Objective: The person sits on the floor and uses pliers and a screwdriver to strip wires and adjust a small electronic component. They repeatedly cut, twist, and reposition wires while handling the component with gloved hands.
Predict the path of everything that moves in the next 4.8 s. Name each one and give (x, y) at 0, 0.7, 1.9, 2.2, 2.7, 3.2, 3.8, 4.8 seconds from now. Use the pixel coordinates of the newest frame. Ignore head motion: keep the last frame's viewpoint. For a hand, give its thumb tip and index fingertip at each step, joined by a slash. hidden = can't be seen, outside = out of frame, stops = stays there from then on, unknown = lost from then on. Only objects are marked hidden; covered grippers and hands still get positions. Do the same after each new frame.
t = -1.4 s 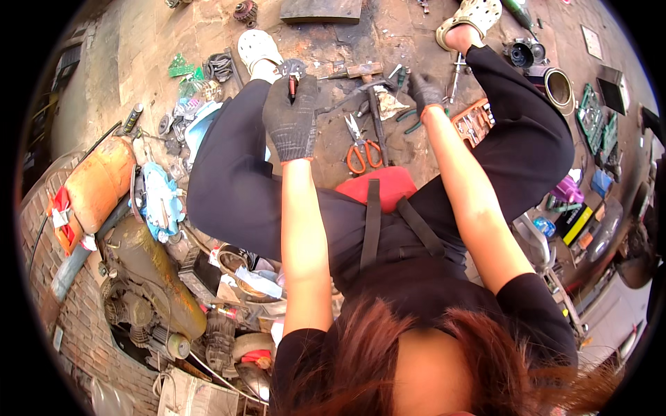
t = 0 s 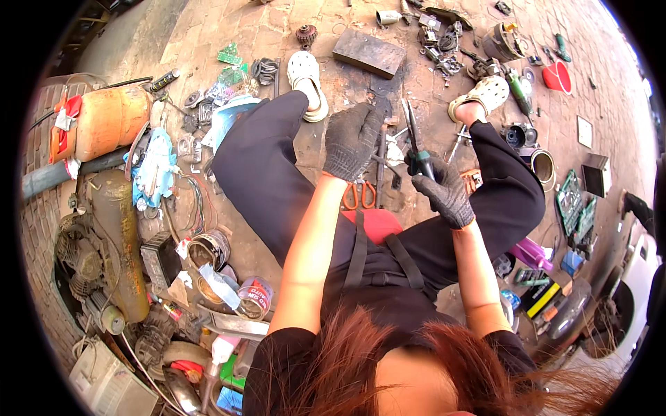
green-handled long-nose pliers: (418, 154) (415, 181) (396, 198) (403, 195) (416, 125) (460, 108) (441, 140) (417, 164)
small motor component with black cable: (379, 112) (385, 124) (366, 110) (375, 113) (370, 93) (393, 119) (404, 91) (403, 101)
left hand: (377, 114)/(376, 113) (397, 115)/(382, 131) (362, 107)/(367, 130) (364, 103)/(373, 128) (356, 76)/(370, 99) (386, 101)/(391, 114) (401, 75)/(397, 94) (399, 76)/(397, 100)
right hand: (415, 178)/(411, 168) (410, 195)/(415, 187) (403, 205)/(388, 206) (396, 208)/(395, 202) (419, 129)/(424, 126) (465, 116)/(468, 109) (436, 156)/(438, 146) (416, 179)/(406, 181)

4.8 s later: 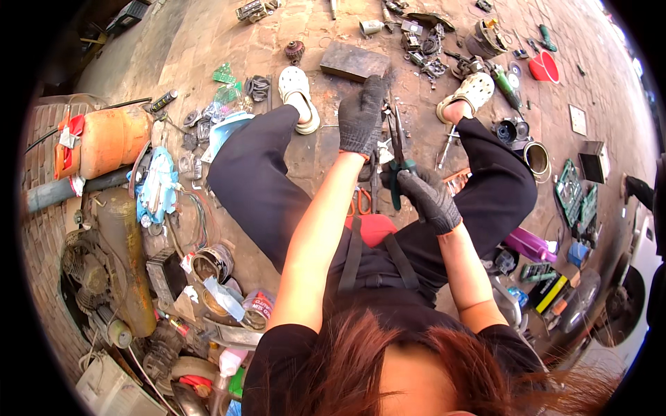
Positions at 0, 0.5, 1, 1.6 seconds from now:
green-handled long-nose pliers: (399, 161) (417, 153) (415, 148) (414, 156)
small motor component with black cable: (384, 104) (380, 101) (386, 108) (369, 113)
left hand: (377, 80)/(378, 104) (368, 73)/(370, 96) (386, 80)/(374, 101) (354, 90)/(368, 113)
right hand: (402, 177)/(393, 181) (409, 171)/(420, 164) (412, 161)/(421, 153) (415, 166)/(399, 161)

